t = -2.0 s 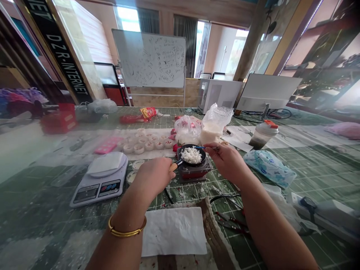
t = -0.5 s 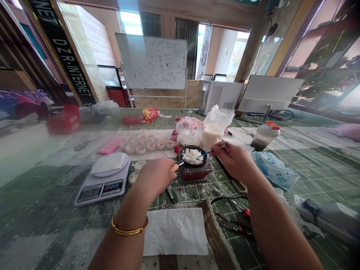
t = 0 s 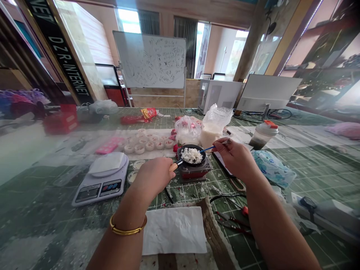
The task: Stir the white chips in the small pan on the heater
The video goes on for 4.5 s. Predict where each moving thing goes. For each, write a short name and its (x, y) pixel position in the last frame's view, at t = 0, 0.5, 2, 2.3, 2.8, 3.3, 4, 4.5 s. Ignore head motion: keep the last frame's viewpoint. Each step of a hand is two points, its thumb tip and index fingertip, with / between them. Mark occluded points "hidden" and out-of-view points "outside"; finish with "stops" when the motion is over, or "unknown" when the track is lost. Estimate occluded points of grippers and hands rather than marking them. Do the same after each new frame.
thin blue stirring tool: (208, 149) (208, 157) (196, 156) (207, 147) (200, 151) (195, 153) (205, 151) (208, 149)
right hand: (216, 145)/(213, 149) (213, 150)/(212, 156) (205, 152)/(202, 155) (212, 146)/(208, 148) (207, 150)/(204, 151) (203, 153)/(198, 153) (212, 150)/(209, 153) (214, 147)/(210, 149)

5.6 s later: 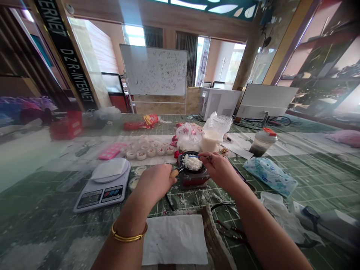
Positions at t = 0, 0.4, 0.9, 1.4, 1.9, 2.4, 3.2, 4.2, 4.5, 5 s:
thin blue stirring tool: (195, 156) (191, 158) (196, 161) (200, 162) (207, 159) (206, 162) (210, 162) (200, 165) (197, 164) (207, 159)
right hand: (202, 158)/(197, 156) (199, 161)/(194, 158) (205, 160)/(201, 159) (208, 162)/(204, 162) (212, 159)/(207, 159) (214, 159)/(210, 161) (215, 158)/(212, 160) (210, 162)/(206, 164) (208, 163)/(203, 163) (214, 159)/(210, 161)

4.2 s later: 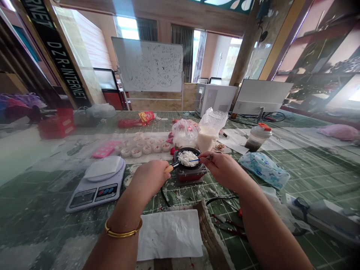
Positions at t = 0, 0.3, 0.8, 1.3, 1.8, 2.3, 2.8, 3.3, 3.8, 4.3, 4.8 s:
thin blue stirring tool: (195, 160) (192, 159) (202, 154) (198, 160) (200, 152) (195, 155) (192, 154) (197, 151) (189, 154) (196, 155) (204, 152)
right hand: (205, 157)/(201, 159) (203, 158)/(199, 158) (209, 154)/(205, 156) (207, 156)/(203, 159) (206, 153)/(202, 153) (203, 153)/(199, 153) (202, 154)/(198, 154) (200, 151)/(196, 150) (198, 155)/(194, 154) (205, 153)/(201, 154) (210, 151)/(206, 152)

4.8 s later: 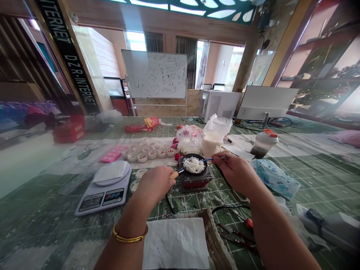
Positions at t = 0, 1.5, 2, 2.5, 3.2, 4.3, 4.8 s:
thin blue stirring tool: (209, 160) (204, 162) (202, 164) (199, 163) (204, 160) (195, 159) (196, 163)
right hand: (215, 159)/(210, 160) (213, 160)/(209, 163) (211, 162)/(207, 163) (209, 161)/(205, 163) (209, 160)/(206, 161) (202, 161)/(197, 160) (206, 161)/(202, 162)

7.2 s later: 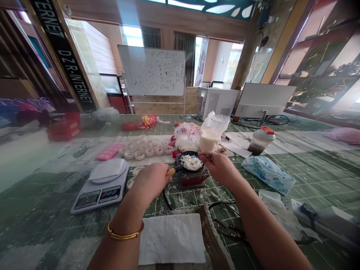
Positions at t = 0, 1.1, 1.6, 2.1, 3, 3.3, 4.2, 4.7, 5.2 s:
thin blue stirring tool: (198, 155) (190, 157) (194, 159) (194, 157) (200, 158) (202, 157) (203, 155) (194, 160) (198, 159)
right hand: (202, 156)/(199, 156) (200, 159)/(195, 157) (202, 157)/(197, 157) (205, 159)/(200, 157) (208, 157)/(202, 158) (210, 155)/(206, 157) (208, 156)/(205, 157) (203, 159)/(199, 159) (204, 159)/(200, 159)

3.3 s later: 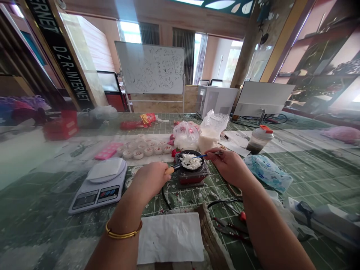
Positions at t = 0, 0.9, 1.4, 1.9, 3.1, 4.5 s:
thin blue stirring tool: (201, 156) (203, 154) (193, 159) (197, 158) (189, 163) (195, 159)
right hand: (209, 154)/(205, 156) (207, 155)/(204, 156) (202, 158)/(199, 158) (203, 158)/(199, 158) (201, 161)/(196, 161) (203, 158)/(200, 159)

